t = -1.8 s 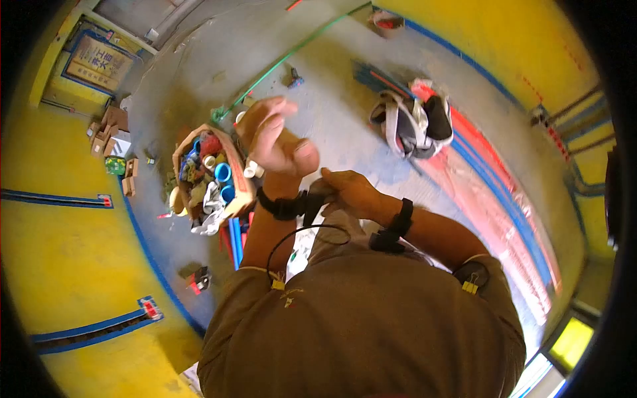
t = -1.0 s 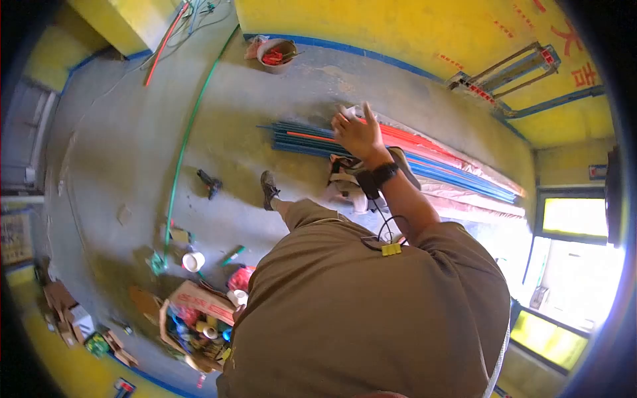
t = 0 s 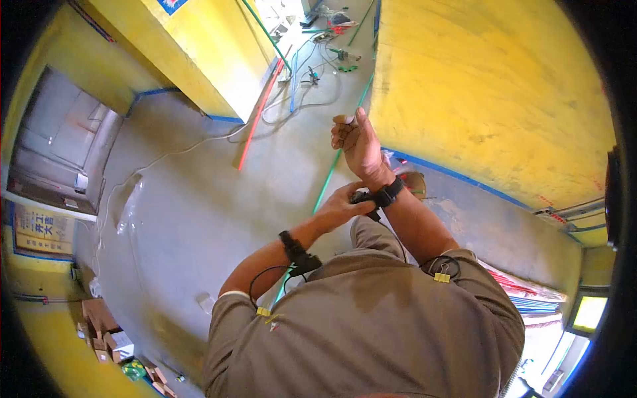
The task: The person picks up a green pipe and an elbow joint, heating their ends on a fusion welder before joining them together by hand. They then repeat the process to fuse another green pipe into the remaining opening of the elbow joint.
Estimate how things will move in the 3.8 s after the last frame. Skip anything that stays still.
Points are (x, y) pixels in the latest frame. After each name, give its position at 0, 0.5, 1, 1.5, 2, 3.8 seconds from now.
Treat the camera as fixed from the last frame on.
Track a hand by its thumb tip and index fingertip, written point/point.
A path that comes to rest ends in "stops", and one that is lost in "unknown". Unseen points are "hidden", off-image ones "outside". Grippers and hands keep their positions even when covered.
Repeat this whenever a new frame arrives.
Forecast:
left hand: (372, 210)/(373, 192) (317, 88)/(324, 96) (297, 48)/(304, 57) (309, 19)/(316, 26) (326, 9)/(329, 19) (256, 67)/(255, 70)
right hand: (363, 107)/(336, 121) (273, 61)/(277, 61) (282, 25)/(285, 28) (295, 16)/(297, 18) outside (365, 71)/(365, 73)

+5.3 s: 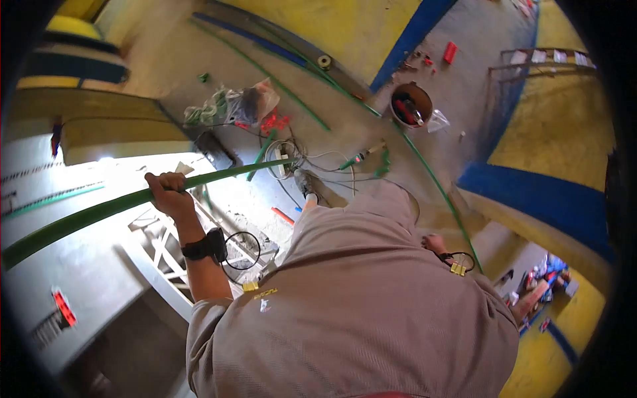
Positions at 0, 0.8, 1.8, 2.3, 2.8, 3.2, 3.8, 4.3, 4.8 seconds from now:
long green pipe: (164, 190) (270, 90) (294, 141) (310, 200) (279, 198) (310, 122) (368, 101) (372, 106) (364, 107)
left hand: (143, 176)/(164, 191) (296, 93)/(297, 95) (240, 124)/(246, 131) (258, 152)/(258, 168) (237, 152)/(232, 158) (260, 73)/(259, 81) (323, 47)/(320, 55) (367, 109)/(375, 101) (375, 119)/(371, 115)
right hand: (428, 243)/(427, 246) (373, 251)/(371, 254) (326, 238)/(322, 247) (313, 264)/(305, 264) (309, 256)/(307, 257) (377, 219)/(382, 217) (408, 159)/(416, 157) (393, 142)/(400, 144) (397, 158)/(400, 161)

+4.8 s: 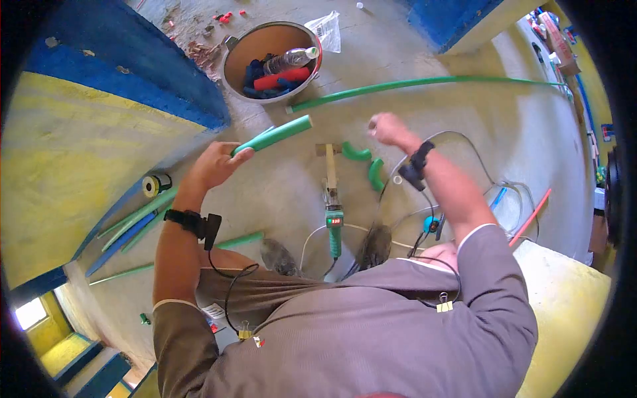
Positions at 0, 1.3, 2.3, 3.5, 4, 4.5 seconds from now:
long green pipe: (201, 175) (213, 184) (210, 212) (227, 223) stops
green elbow joint: (355, 153) (355, 155) (361, 180) (369, 186) stops
green-handled fusion welder: (333, 204) (333, 204) (336, 212) (340, 215) stops
left hand: (251, 152)/(245, 154) (292, 156)/(288, 155) (289, 195)/(282, 191) (293, 204)/(286, 199) (297, 205)/(286, 199) (299, 208)/(287, 202)
right hand: (364, 131)/(372, 126) (348, 147)/(346, 154) (350, 175)/(350, 181) (358, 181)/(359, 188) stops

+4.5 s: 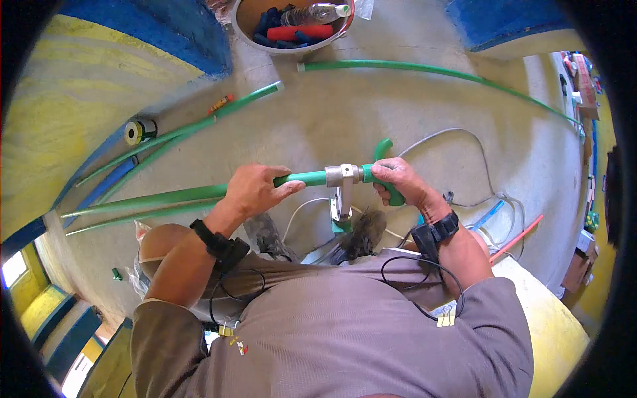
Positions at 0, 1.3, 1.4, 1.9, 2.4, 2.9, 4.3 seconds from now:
long green pipe: (214, 191) (228, 190) (224, 193) (215, 188) (214, 191) (217, 187) (218, 178)
left hand: (300, 188)/(285, 177) (311, 187)/(295, 177) (306, 185)/(287, 180) (295, 183)/(257, 191) (296, 187)/(265, 189) (297, 188)/(265, 188) (302, 185)/(270, 180)

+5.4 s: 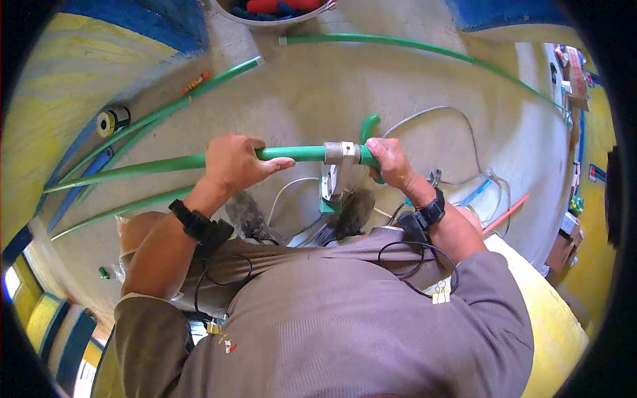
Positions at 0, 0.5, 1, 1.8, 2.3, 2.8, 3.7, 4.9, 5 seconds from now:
long green pipe: (199, 161) (190, 167) (197, 168) (204, 165) (202, 167) (194, 166) (192, 170) stops
green-handled fusion welder: (332, 181) (332, 180) (336, 180) (348, 183) stops
left hand: (291, 166)/(256, 159) (285, 168)/(246, 164) (292, 168)/(258, 168) (292, 168)/(259, 164) (294, 166)/(260, 164) (294, 166)/(264, 163) (295, 168)/(262, 161) (297, 163)/(266, 160) (298, 168)/(267, 166)
right hand: (370, 140)/(371, 162) (370, 140)/(371, 160) (366, 138)/(369, 160) (368, 144)/(370, 159) (371, 140)/(372, 154) (371, 137)/(373, 157) (369, 133)/(372, 155) (368, 138)/(370, 145) (367, 140)/(371, 152)

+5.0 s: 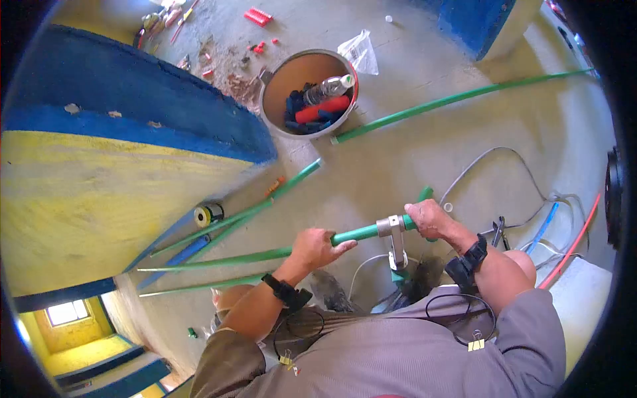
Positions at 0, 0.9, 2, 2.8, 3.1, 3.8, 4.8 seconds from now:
long green pipe: (271, 254) (264, 255) (260, 256) (256, 258) (255, 258) (271, 252) (247, 258)

